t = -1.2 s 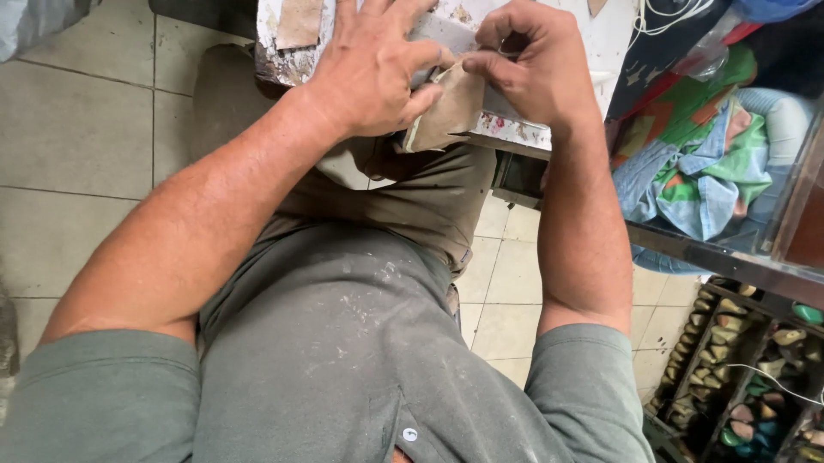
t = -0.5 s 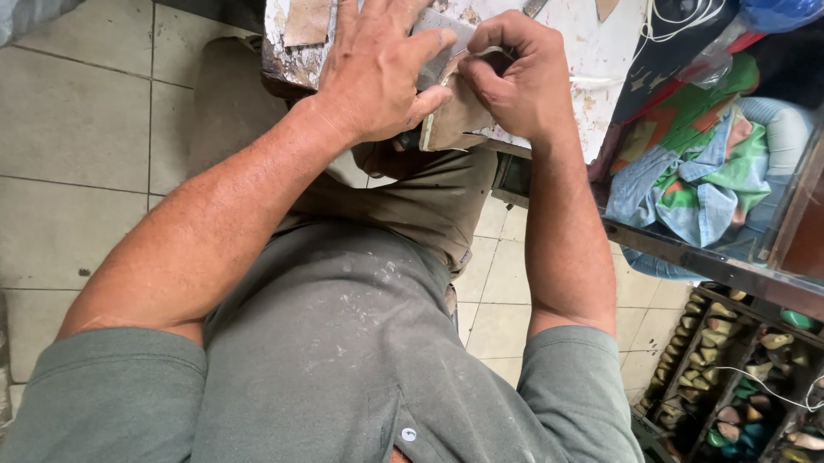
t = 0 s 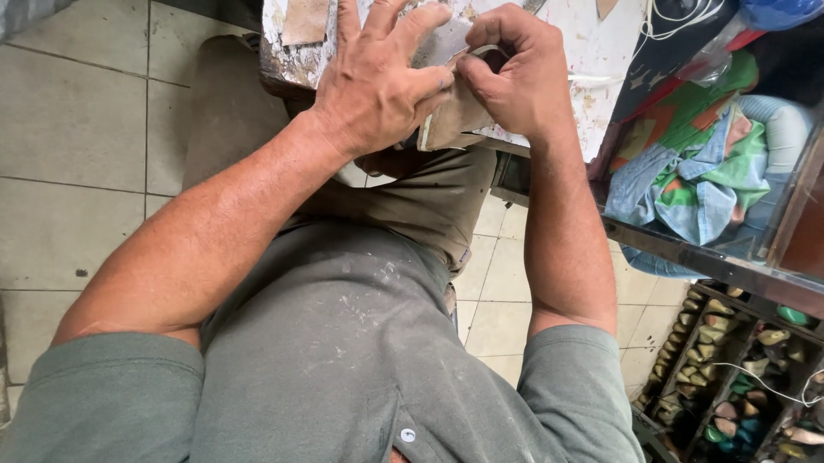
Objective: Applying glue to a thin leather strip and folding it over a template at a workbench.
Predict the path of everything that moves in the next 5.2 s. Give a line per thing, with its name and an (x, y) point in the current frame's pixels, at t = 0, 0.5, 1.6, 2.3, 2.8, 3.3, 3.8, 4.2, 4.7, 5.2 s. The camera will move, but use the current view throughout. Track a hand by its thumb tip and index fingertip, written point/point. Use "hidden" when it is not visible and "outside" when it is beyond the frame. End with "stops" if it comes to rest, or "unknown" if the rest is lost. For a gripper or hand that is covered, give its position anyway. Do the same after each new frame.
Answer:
tan leather piece with folded pale edge: (455, 112) (452, 114) (469, 110) (467, 109) (467, 109) (470, 105) (469, 105) (470, 104) (461, 115) (451, 116)
left hand: (458, 84)/(432, 89) (447, 90)/(427, 84) (452, 99)/(432, 89) (450, 101)/(438, 82) (447, 97)/(440, 75) (451, 95)/(443, 78) (449, 97)/(440, 74) (449, 98)/(442, 73) (444, 100)/(455, 82) (445, 82)/(439, 70)
right hand: (469, 61)/(472, 49) (471, 61)/(465, 57) (466, 70)/(480, 65) (466, 53)/(473, 48) (466, 51)/(473, 48) (479, 48)/(495, 38) (473, 44)/(492, 37) (474, 45)/(489, 40) (460, 59)/(481, 49) (463, 38)/(495, 56)

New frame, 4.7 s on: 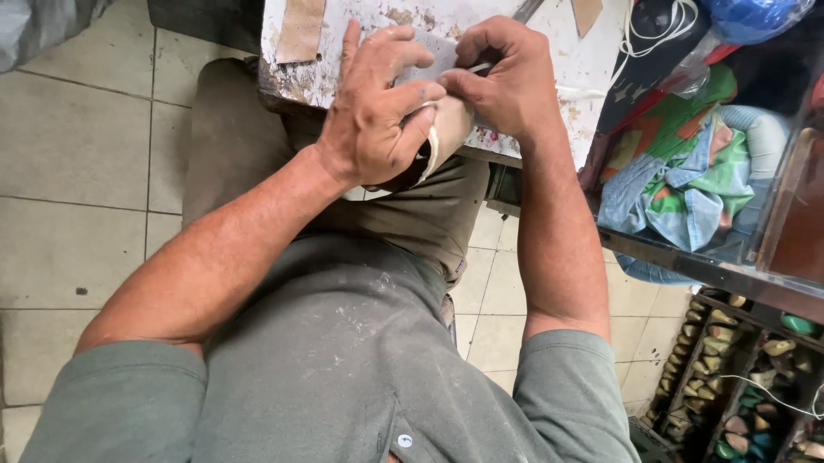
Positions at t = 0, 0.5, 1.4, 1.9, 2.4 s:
tan leather piece with folded pale edge: (447, 129) (438, 130) (443, 125) (445, 123) (431, 135)
left hand: (430, 115)/(439, 98) (430, 98)/(424, 87) (425, 107)/(427, 83) (422, 110)/(427, 82) (412, 90)/(434, 67)
right hand: (445, 77)/(463, 67) (447, 58)/(477, 73) (463, 54)/(475, 53) (565, 24)/outside (443, 119)/(439, 62)

